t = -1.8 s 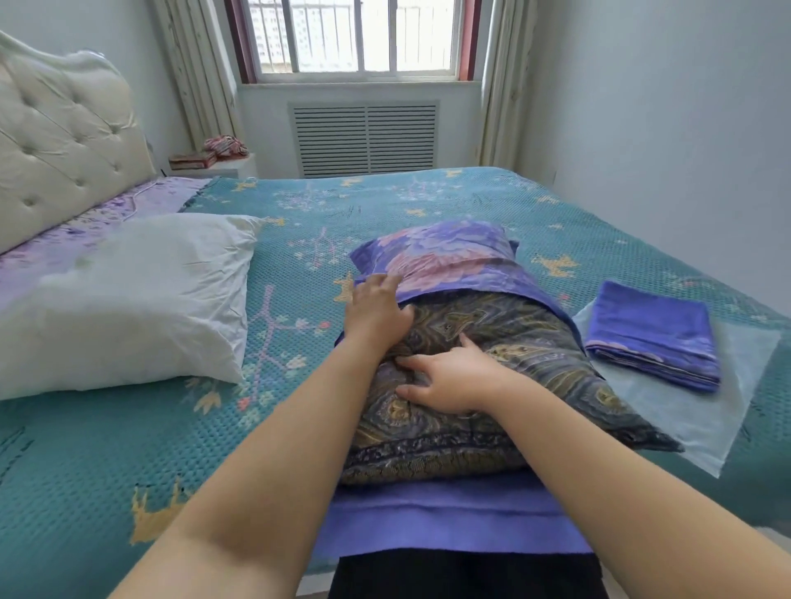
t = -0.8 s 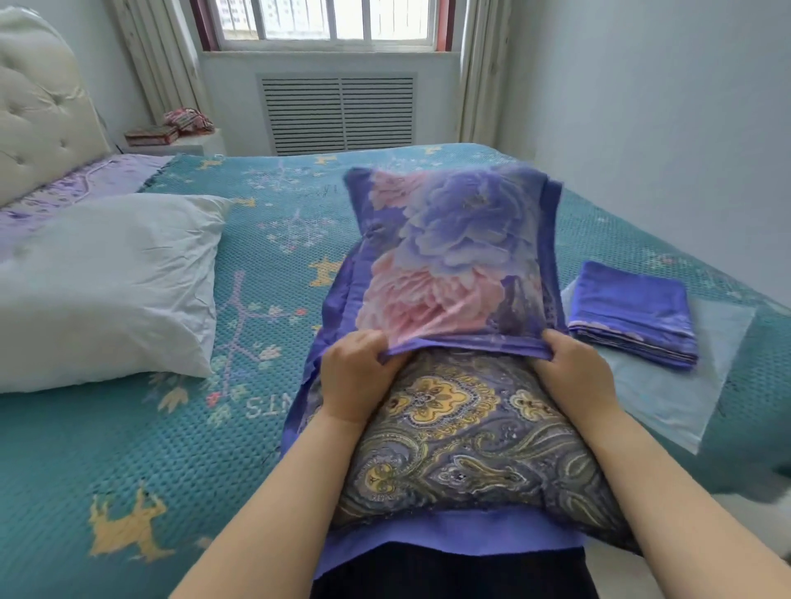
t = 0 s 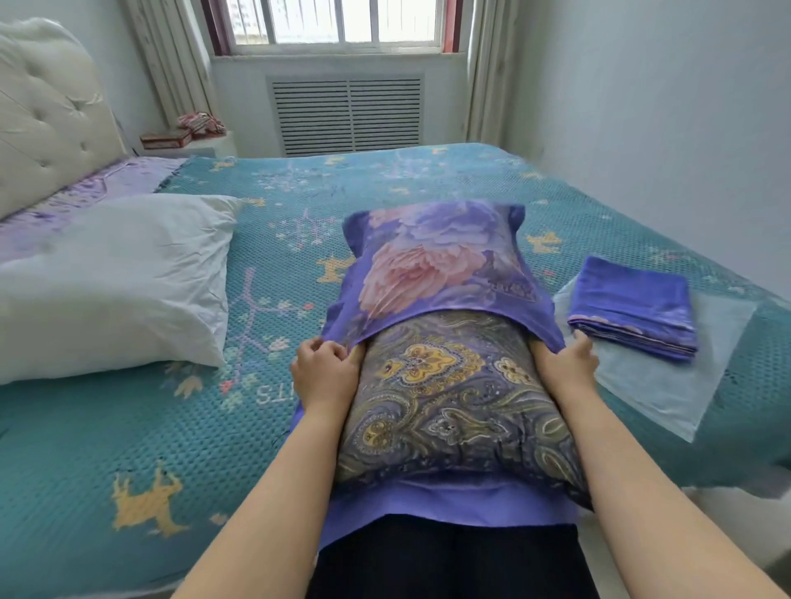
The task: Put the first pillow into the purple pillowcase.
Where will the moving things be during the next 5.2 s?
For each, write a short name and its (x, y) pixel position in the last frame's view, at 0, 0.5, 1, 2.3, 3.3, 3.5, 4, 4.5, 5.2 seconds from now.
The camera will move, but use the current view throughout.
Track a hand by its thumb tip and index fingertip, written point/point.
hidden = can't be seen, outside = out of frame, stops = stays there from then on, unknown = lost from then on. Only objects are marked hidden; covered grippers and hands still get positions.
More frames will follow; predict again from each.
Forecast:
dark paisley pillow: (451, 389) (446, 358) (423, 322) (438, 306) (428, 294) (440, 318) (475, 309) (466, 319) (444, 266)
purple floral pillowcase: (439, 274) (433, 240) (406, 243) (423, 230) (423, 229) (425, 242) (424, 248) (420, 241) (427, 365)
left hand: (358, 343)/(349, 366) (345, 303)/(343, 314) (336, 355)/(321, 371) (383, 372)/(381, 339) (468, 354)/(460, 346) (360, 347)/(358, 334) (391, 329)/(384, 337) (411, 360)/(426, 302) (429, 281)/(452, 242)
right hand: (532, 335)/(567, 339) (525, 291)/(534, 308) (416, 350)/(398, 315) (425, 264)/(432, 275) (418, 254)/(424, 262) (408, 283)/(421, 288) (413, 344)/(402, 309) (548, 338)/(545, 375) (498, 280)/(453, 299)

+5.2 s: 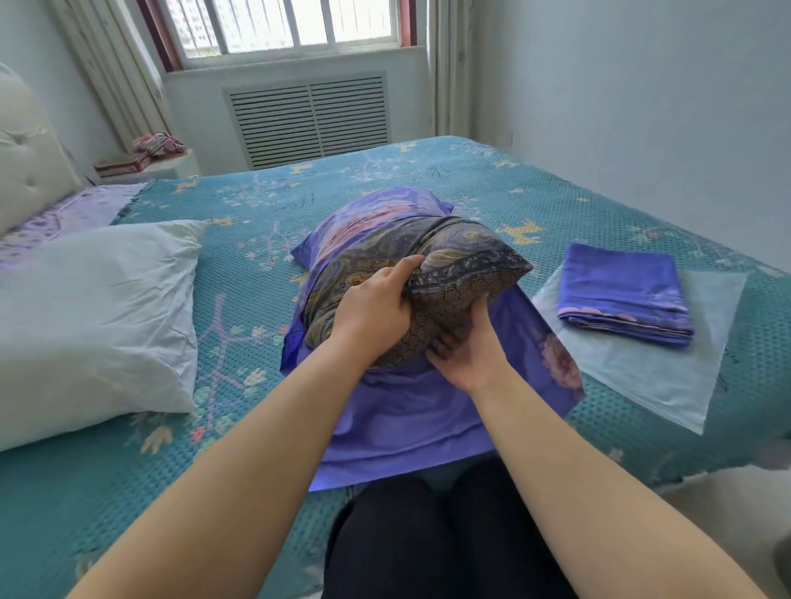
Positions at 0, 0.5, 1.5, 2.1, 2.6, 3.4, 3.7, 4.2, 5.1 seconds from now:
dark paisley pillow: (420, 278) (449, 282) (477, 277) hidden hidden hidden hidden hidden hidden
purple floral pillowcase: (414, 389) (449, 349) (459, 326) (447, 334) (420, 349) (420, 376) (423, 375) (420, 371) (424, 355)
left hand: (405, 297)/(426, 252) (454, 322)/(467, 320) (412, 306)/(426, 264) (430, 315)/(401, 330) (358, 320)/(358, 306) (499, 426)/(497, 430) (484, 431)/(486, 439) (483, 418)/(479, 431) (446, 356)/(446, 367)
right hand: (480, 286)/(435, 312) (512, 320)/(502, 308) (509, 320)/(519, 317) (496, 312)/(519, 333) (536, 397)/(546, 415) (566, 496)/(567, 516) (576, 467)/(576, 459) (526, 478)/(502, 423) (489, 473)/(513, 463)

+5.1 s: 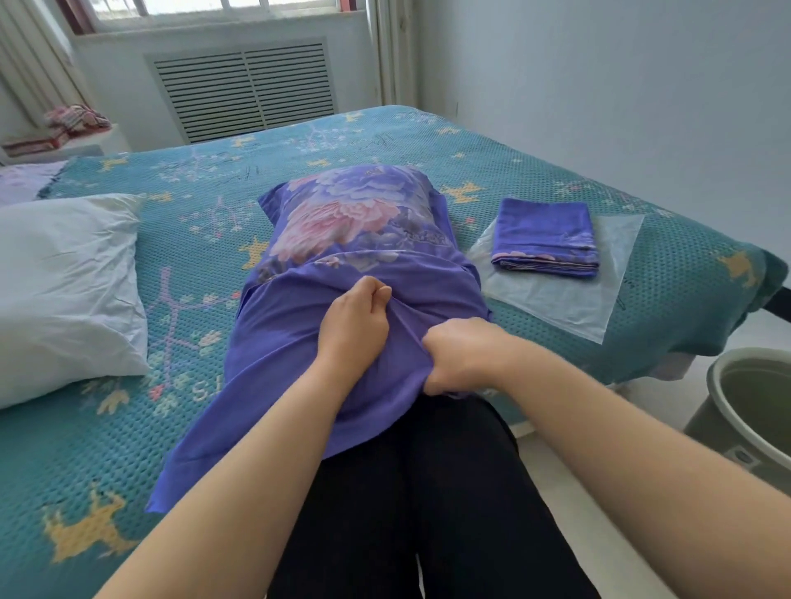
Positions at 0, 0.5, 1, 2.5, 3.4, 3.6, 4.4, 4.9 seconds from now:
purple floral pillowcase: (361, 284) (361, 297) (359, 294) (376, 318) (348, 302) (345, 305) (364, 291) (363, 302)
left hand: (381, 284)/(382, 295) (354, 297)/(358, 294) (283, 338)/(285, 336) (366, 456)/(343, 384) (240, 468)/(233, 439) (277, 282)/(277, 270) (310, 249)/(321, 244) (267, 266)/(273, 261)
right hand: (422, 377)/(440, 365) (405, 306)/(416, 310) (330, 342)/(342, 344) (289, 285)/(314, 287) (383, 248)/(375, 240) (336, 233)/(342, 238) (384, 220)/(378, 216) (430, 232)/(427, 230)

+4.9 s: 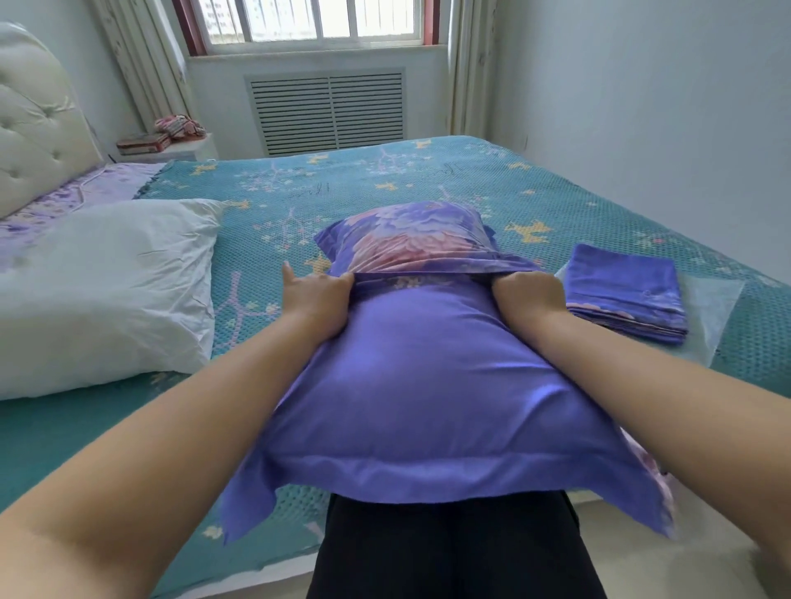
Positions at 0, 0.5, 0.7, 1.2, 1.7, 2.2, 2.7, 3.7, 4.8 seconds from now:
left hand: (338, 292)/(343, 286) (328, 289)/(315, 293) (356, 278)/(352, 274) (375, 273)/(370, 271) (386, 268)/(382, 261) (362, 286)/(373, 274) (328, 300)/(334, 294) (354, 263)/(355, 245) (298, 370)/(294, 378)
right hand: (506, 277)/(501, 274) (460, 301)/(485, 267) (461, 293)/(470, 266) (450, 265)/(467, 255) (442, 259)/(439, 252) (489, 271)/(482, 264) (521, 276)/(520, 269) (490, 252)/(482, 243) (546, 362)/(540, 368)

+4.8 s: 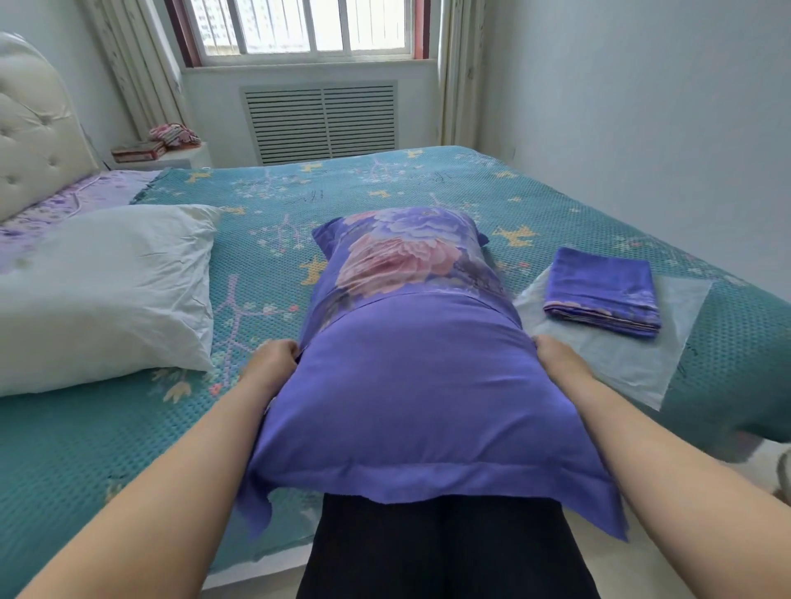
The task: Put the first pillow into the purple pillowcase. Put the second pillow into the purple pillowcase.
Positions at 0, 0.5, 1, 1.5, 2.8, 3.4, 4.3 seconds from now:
purple floral pillowcase: (420, 340) (422, 334) (399, 311) (363, 262) (349, 146) (327, 185) (327, 185)
purple floral pillowcase: (602, 290) (602, 290) (602, 290) (602, 290) (602, 290) (596, 280) (430, 324)
left hand: (296, 363)/(292, 370) (417, 304)/(396, 277) (319, 302)/(318, 282) (301, 268)/(307, 262) (389, 227)/(379, 174) (464, 323)/(463, 308) (407, 324)/(413, 326)
right hand: (529, 353)/(524, 359) (437, 297)/(477, 285) (445, 230)/(442, 227) (339, 299)/(362, 282) (412, 202)/(445, 182) (571, 297)/(577, 298) (419, 332)/(413, 330)

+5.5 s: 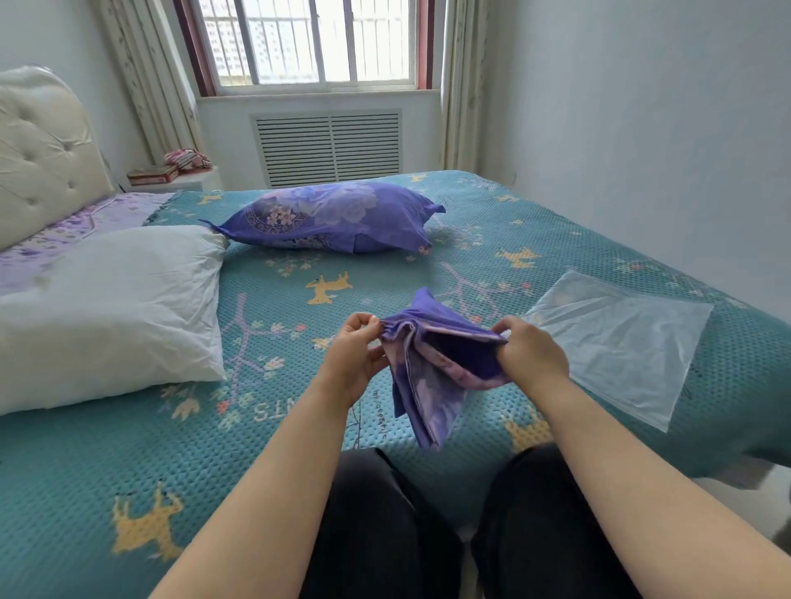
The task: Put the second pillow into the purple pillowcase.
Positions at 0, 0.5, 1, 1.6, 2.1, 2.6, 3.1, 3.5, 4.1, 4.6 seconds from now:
purple floral pillowcase: (439, 361) (403, 338) (389, 357) (383, 365) (379, 246) (371, 256) (369, 337) (352, 416) (374, 390) (372, 385)
left hand: (379, 322)/(375, 326) (305, 244)/(304, 249) (273, 198)/(244, 203) (190, 177)/(203, 198) (139, 129)/(135, 97) (23, 123)/outside (53, 144)/(41, 126) (197, 340)/(199, 344) (317, 324)/(290, 290) (347, 377)/(342, 361)
right hand: (502, 345)/(491, 332) (489, 247)/(487, 242) (518, 204)/(532, 221) (483, 246)/(522, 263) (586, 90)/(574, 93) (610, 50)/(591, 28) (502, 74)/(497, 93) (450, 301)/(452, 305) (387, 319)/(403, 289) (426, 371)/(457, 354)

